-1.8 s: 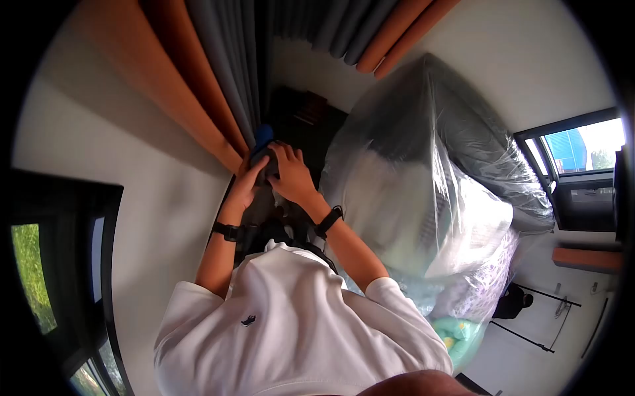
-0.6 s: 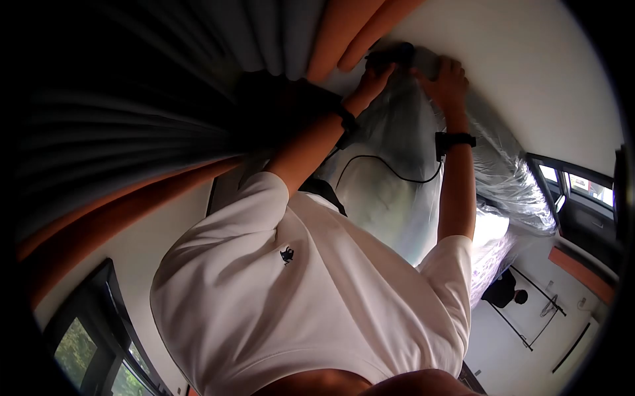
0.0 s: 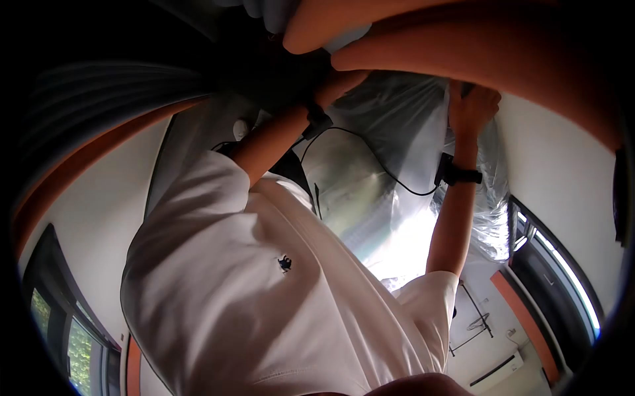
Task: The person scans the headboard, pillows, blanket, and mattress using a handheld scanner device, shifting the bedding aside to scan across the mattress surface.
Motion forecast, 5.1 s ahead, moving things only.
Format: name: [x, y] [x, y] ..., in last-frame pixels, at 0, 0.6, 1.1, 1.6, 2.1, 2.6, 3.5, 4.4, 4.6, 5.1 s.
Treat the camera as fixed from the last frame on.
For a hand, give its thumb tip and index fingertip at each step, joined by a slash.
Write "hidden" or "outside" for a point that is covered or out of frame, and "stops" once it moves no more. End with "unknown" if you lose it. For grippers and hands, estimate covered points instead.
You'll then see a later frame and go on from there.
gray and blue cleaning cloth: hidden hidden [346, 61] [319, 79] [329, 74] [318, 91] [244, 89] [239, 70] [241, 72] [297, 88]
left hand: [380, 59]/[377, 52] [352, 71]/[353, 62] [357, 58]/[353, 47] [327, 82]/[320, 78] [330, 74]/[333, 68] [316, 93]/[319, 90] [247, 89]/[244, 79] [239, 84]/[238, 77] [238, 80]/[237, 73] [223, 57]/[219, 55]

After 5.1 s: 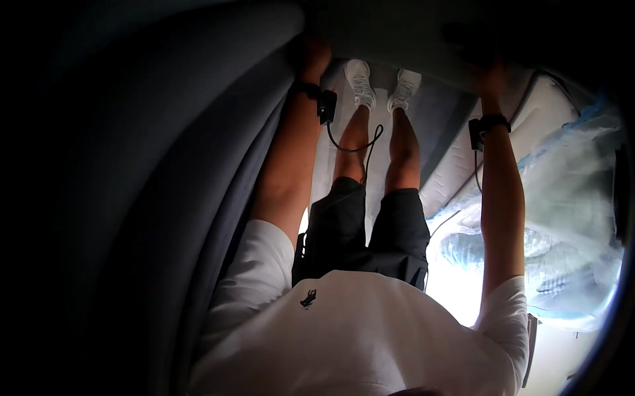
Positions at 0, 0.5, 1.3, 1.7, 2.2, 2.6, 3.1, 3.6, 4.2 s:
gray and blue cleaning cloth: [474, 45] [359, 33] [404, 106] [562, 259] hidden hidden hidden hidden [533, 313]
left hand: [322, 31]/[313, 30] [336, 41]/[309, 33] [398, 76]/[392, 74] [576, 258]/[575, 238] unknown
right hand: [469, 52]/[485, 42] [373, 59]/[378, 35] [414, 121]/[428, 88] [543, 272]/[570, 251] unknown

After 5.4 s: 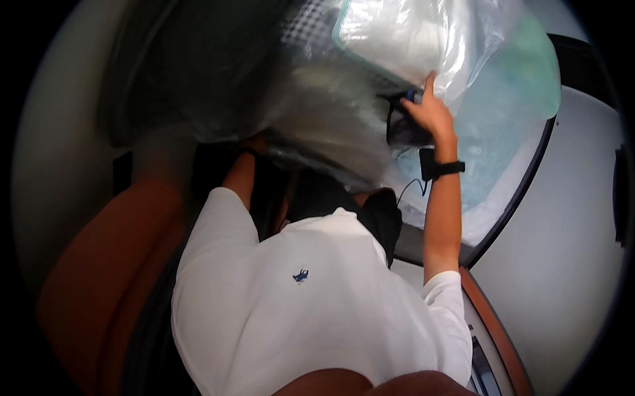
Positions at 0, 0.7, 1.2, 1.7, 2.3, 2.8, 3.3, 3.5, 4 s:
gray and blue cleaning cloth: [407, 121] hidden outside hidden hidden hidden hidden hidden hidden
left hand: [269, 137]/[265, 125] [258, 22]/[256, 13] outside outside outside unknown

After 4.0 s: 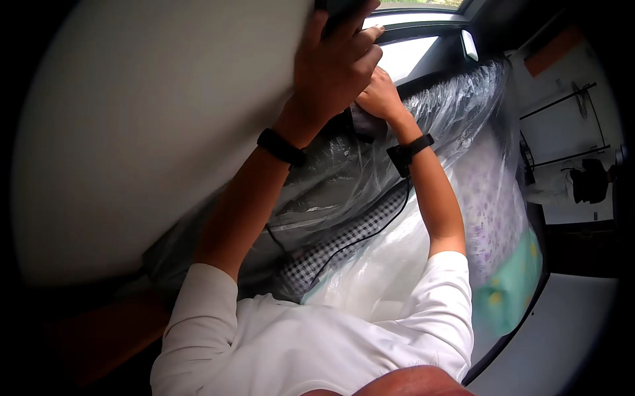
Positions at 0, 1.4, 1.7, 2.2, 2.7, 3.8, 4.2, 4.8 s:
gray and blue cleaning cloth: [365, 119] [364, 133] [374, 114] [396, 84] [352, 121] [408, 71] [403, 78] [329, 170]
left hand: [368, 51]/[363, 54] [363, 52]/[364, 56] [363, 49]/[369, 56] [357, 55]/[360, 57] [360, 60]/[362, 59] [362, 53]/[358, 58] [365, 55]/[357, 63] [240, 222]/[242, 202]
right hand: [350, 78]/[350, 66] [364, 96]/[358, 84] [368, 81]/[365, 69] [395, 50]/[397, 41] [351, 75]/[346, 62] [417, 41]/[423, 36] [397, 47]/[402, 38] [330, 135]/[336, 121]

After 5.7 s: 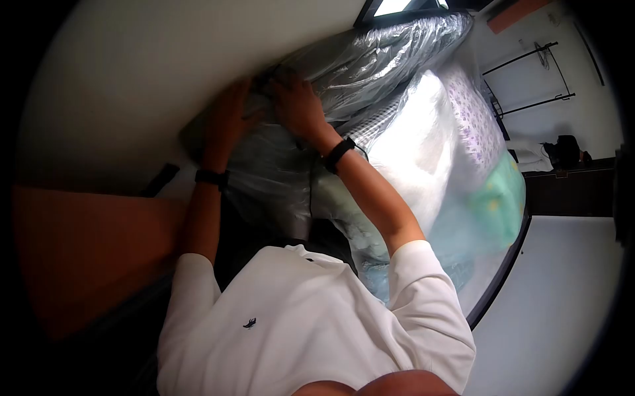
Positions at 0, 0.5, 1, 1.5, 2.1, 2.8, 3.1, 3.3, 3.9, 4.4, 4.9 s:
gray and blue cleaning cloth: [281, 84] [328, 83] [338, 84] [339, 85] [350, 81] [388, 70] [382, 76] [362, 77] [379, 71] [407, 60] [351, 75]
left hand: [263, 105]/[252, 75] [264, 109]/[250, 76] [264, 106]/[252, 77] [267, 106]/[251, 81] [321, 84]/[331, 58] [316, 86]/[330, 63] unknown
right hand: [279, 95]/[272, 79] [325, 85]/[335, 68] [327, 97]/[338, 79] [330, 94]/[341, 77] [344, 85]/[361, 72] [398, 48]/[408, 46] [390, 61]/[397, 62] [356, 79]/[372, 68] [373, 55]/[379, 53] [406, 42]/[408, 41] [344, 83]/[345, 76]

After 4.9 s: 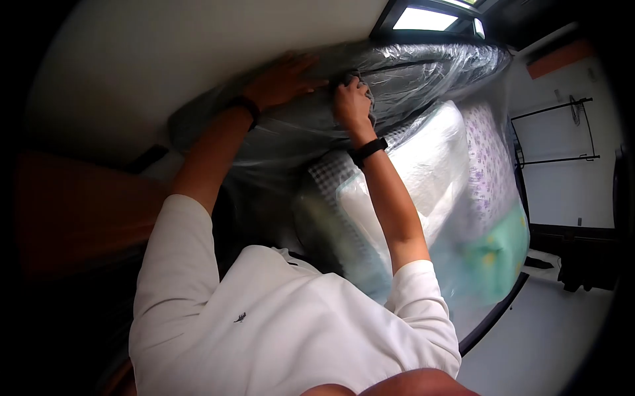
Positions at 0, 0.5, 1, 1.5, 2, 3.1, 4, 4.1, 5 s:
gray and blue cleaning cloth: [349, 89] [303, 103] [287, 115] [217, 159] [201, 159] [231, 186] [375, 230] [383, 233] [376, 226]
left hand: [306, 88]/[324, 79] [243, 158]/[243, 149] [282, 127]/[282, 110] [198, 172]/[198, 162] [200, 173]/[191, 151] [238, 182]/[240, 173] [353, 198]/[363, 177] [359, 210]/[371, 183] [340, 214]/[359, 182]
right hand: [339, 97]/[342, 89] [301, 103]/[302, 90] [281, 118]/[282, 101] [217, 152]/[223, 139] [198, 158]/[205, 148] [240, 195]/[241, 184] [396, 228]/[405, 225] [409, 222]/[421, 217] [383, 212]/[405, 208]

